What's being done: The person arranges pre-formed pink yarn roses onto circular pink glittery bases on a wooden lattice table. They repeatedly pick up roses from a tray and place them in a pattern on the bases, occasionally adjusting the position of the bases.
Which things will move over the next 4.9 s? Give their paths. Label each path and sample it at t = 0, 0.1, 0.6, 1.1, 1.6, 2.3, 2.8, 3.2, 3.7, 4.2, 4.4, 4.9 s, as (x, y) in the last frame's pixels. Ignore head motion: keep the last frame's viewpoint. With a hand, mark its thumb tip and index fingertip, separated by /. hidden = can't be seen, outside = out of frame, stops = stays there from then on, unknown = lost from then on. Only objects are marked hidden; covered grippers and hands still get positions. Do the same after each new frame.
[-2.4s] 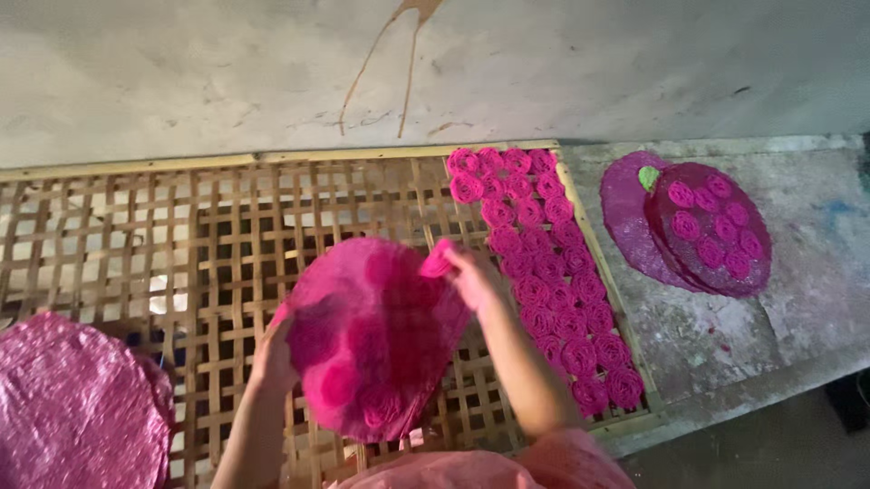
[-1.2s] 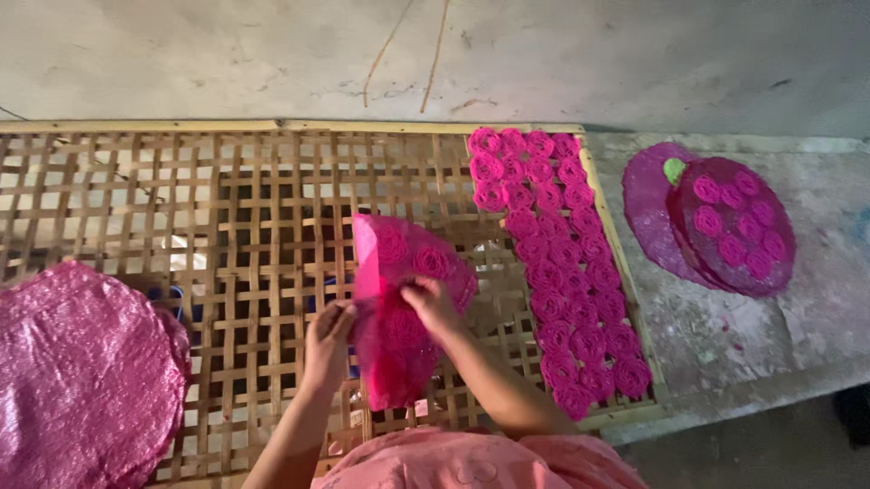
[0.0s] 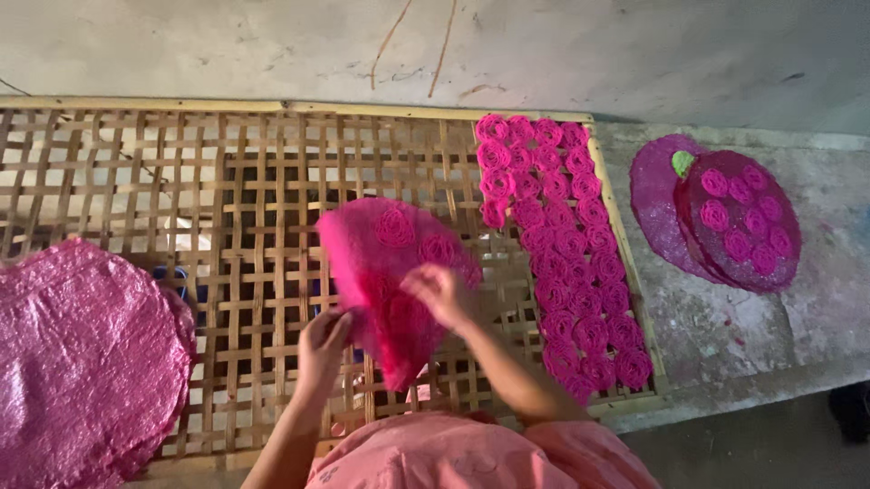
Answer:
round pink glittery sheet: (394, 283) (404, 282) (369, 285) (367, 285) (398, 291) (366, 281) (366, 281) (366, 281) (366, 281) (366, 281) (389, 313) (391, 350)
pink yarn rose: hidden (394, 307) (491, 249) (507, 235) stops
pink yarn rose: hidden hidden (365, 279) (365, 279) (405, 290) (516, 266) stops
pink yarn rose: (438, 250) (438, 250) (438, 250) (438, 250) (438, 250) (438, 250) (438, 250) (467, 281) (534, 298) (529, 309) stops
pink yarn rose: hidden hidden hidden (391, 311) (391, 311) (391, 311) (391, 311) (391, 311) (391, 311) (427, 361) (456, 379) (527, 355)
left hand: (347, 318)/(356, 318) (364, 314)/(370, 316) (296, 320)/(303, 321) (315, 328)/(317, 324) (365, 318)/(373, 294) (380, 313)/(379, 292) (428, 267)/(418, 252) (481, 293)/(464, 256) (396, 329)/(390, 300) (427, 375)/(418, 343) (411, 391)/(403, 364) (363, 411)/(365, 380)
right hand: (406, 281)/(405, 279) (382, 316)/(380, 307) (504, 243)/(502, 234) (517, 240)/(528, 217) (400, 284)/(399, 283) (523, 267)/(528, 262) (513, 290)/(519, 275) (484, 287)/(471, 283) (541, 301)/(547, 285) (454, 360)/(439, 364) (471, 381)/(466, 366) (532, 360)/(538, 343)

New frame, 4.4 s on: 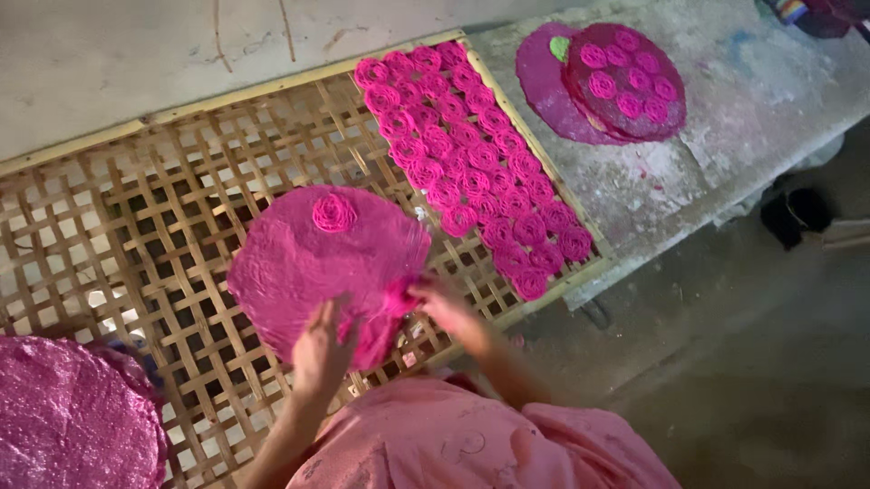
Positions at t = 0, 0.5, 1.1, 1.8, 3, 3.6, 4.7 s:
round pink glittery sheet: (326, 272) (325, 289) (325, 289) (325, 289) (361, 297) (350, 292) (26, 429)
pink yarn rose: (400, 295) (462, 253) (480, 247) stops
pink yarn rose: (286, 298) (286, 298) (384, 349) (480, 278) (502, 268) stops
pink yarn rose: (333, 212) (333, 212) (333, 212) (333, 212) (370, 228) (492, 276) hidden
left hand: (359, 317)/(344, 300) (324, 355)/(314, 328) (379, 352)/(376, 338) (347, 352)/(344, 342) (316, 253)/(318, 231) (277, 299)/(277, 276) outside
right hand: (411, 288)/(403, 279) (465, 255)/(466, 239) (402, 339)/(394, 339) (484, 281)/(488, 262) (367, 227)/(358, 225) (503, 273)/(498, 268) (541, 288)/(544, 278)

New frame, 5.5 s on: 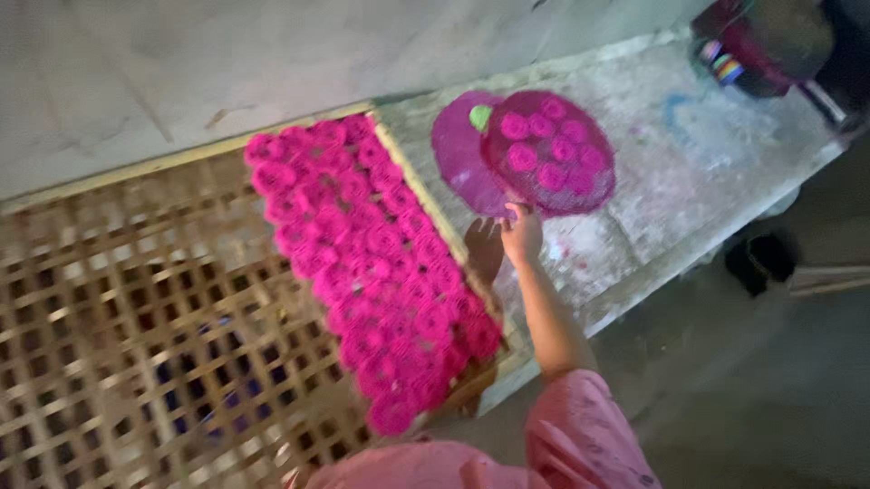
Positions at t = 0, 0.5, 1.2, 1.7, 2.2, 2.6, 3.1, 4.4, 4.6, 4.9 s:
round dark red glittery sheet: (549, 152) (549, 154) (573, 85) (102, 445) (82, 451) (75, 438) stops
pink yarn rose: hidden hidden hidden outside (131, 426) (117, 425) (153, 356) (196, 170) stops
pink yarn rose: hidden hidden hidden hidden (102, 335) (102, 335) (102, 335) (214, 211) (222, 193) (202, 195)
right hand: (501, 216)/(507, 201) (514, 166)/(521, 148) (570, 64)/(583, 72) outside (148, 403)/(133, 392) (134, 453)/(126, 441) (155, 332)/(151, 331) (176, 203)/(181, 202) (195, 181)/(198, 169) (192, 212)/(182, 185)

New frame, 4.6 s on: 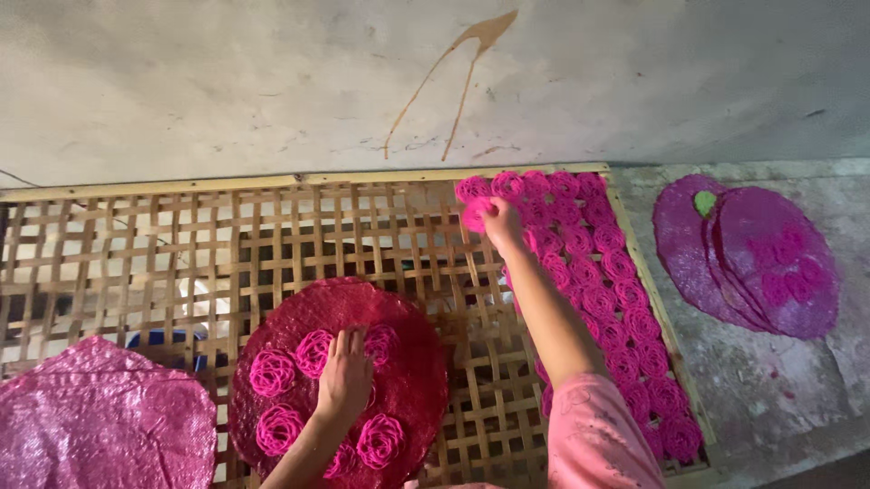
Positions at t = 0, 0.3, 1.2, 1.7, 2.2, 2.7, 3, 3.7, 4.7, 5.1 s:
pink yarn rose: (379, 344) (379, 344) (487, 248) (485, 247) (481, 246) (480, 253) (441, 296) (408, 323) (487, 249) (488, 252)
pink yarn rose: (317, 353) (317, 353) (317, 353) (317, 353) (317, 353) (317, 353) (317, 353) (317, 353) (324, 361) (390, 361)
left hand: (371, 355)/(360, 324) (366, 347)/(360, 338) (325, 358)/(305, 330) (315, 352)/(299, 338) (330, 341)/(318, 320) (349, 344)/(343, 329) (409, 329)/(401, 307) (387, 316)/(398, 315) (315, 356)/(309, 353) (388, 393)/(382, 377)
right hand: (477, 204)/(481, 193) (477, 232)/(482, 209) (495, 233)/(486, 241) (477, 238)/(480, 240) (489, 265)/(486, 252) (489, 245)/(480, 248) (450, 289)/(445, 293) (430, 317)/(421, 317) (489, 249)/(501, 237) (399, 359)/(391, 360)

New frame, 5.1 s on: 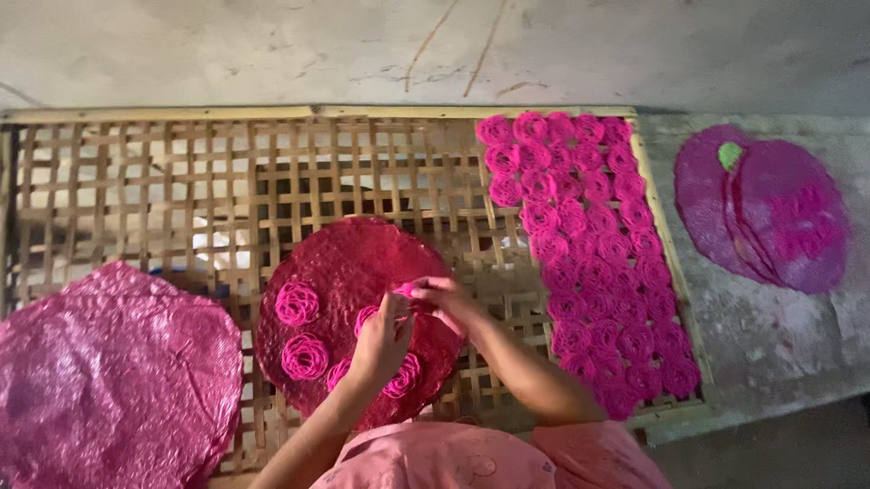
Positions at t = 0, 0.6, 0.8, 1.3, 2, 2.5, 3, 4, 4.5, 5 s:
pink yarn rose: (406, 292) (505, 220) stops
pink yarn rose: (368, 323) (368, 323) (368, 323) (368, 323) (457, 327) (505, 254) (514, 251) stops
pink yarn rose: (296, 303) (296, 303) (296, 303) (296, 303) (296, 303) (296, 303) (296, 303) (301, 331) (371, 334) (519, 293)
left hand: (407, 318)/(401, 304) (367, 335)/(352, 312) (370, 327)/(359, 319) (370, 327)/(366, 320) (446, 382)/(456, 353) (395, 363)/(402, 343) (346, 352)/(350, 335) (282, 335)/(281, 326) (302, 425)/(300, 403) (383, 396)/(383, 372)
right hand: (417, 288)/(408, 291) (510, 213)/(512, 203) (513, 215)/(516, 202) (511, 213)/(515, 201) (467, 310)/(462, 308) (510, 251)/(510, 240) (524, 248)/(531, 233) (343, 334)/(342, 324) (373, 337)/(380, 321) (524, 285)/(527, 277)

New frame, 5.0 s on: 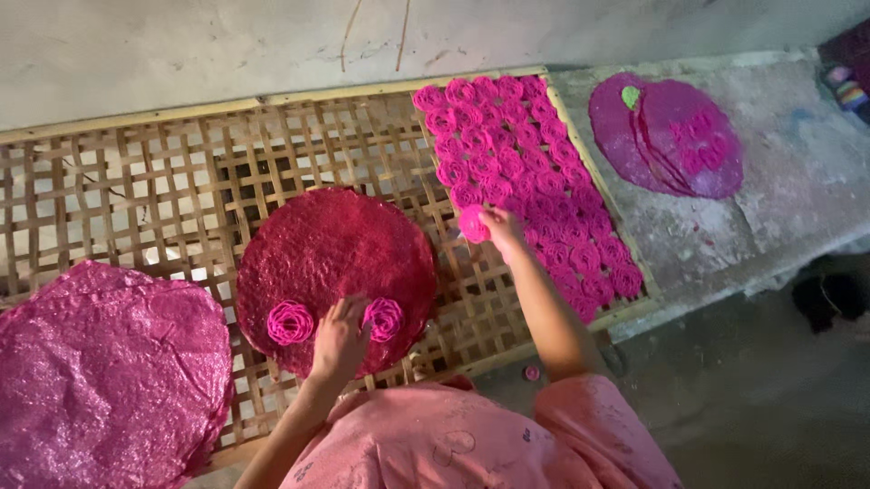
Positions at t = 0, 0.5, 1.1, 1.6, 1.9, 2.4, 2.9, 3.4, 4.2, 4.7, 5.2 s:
pink yarn rose: (382, 319) (382, 319) (452, 294) (495, 251) stops
pink yarn rose: (339, 329) (339, 329) (339, 329) (339, 329) (351, 332) (417, 323) (454, 306) (454, 321) (504, 280) (505, 273) (502, 273)
pink yarn rose: (290, 323) (290, 323) (290, 323) (290, 323) (290, 323) (290, 323) (290, 323) (290, 323) (290, 323) (298, 321) (348, 354)
left hand: (368, 321)/(364, 301) (385, 310)/(377, 297) (453, 329)/(448, 308) (344, 325)/(333, 304) (348, 329)/(341, 317) (432, 354)/(433, 331) (427, 315)/(430, 302) (450, 315)/(458, 304) (292, 321)/(291, 308) (289, 317)/(279, 305) (357, 358)/(347, 344)
right hand: (476, 210)/(478, 207) (489, 213)/(499, 204) (465, 281)/(455, 280) (500, 241)/(503, 231) (503, 239)/(508, 225) (429, 317)/(419, 318) (472, 301)/(467, 288) (470, 317)/(466, 315) (508, 283)/(515, 272) (497, 277)/(504, 261) (354, 332)/(347, 337)

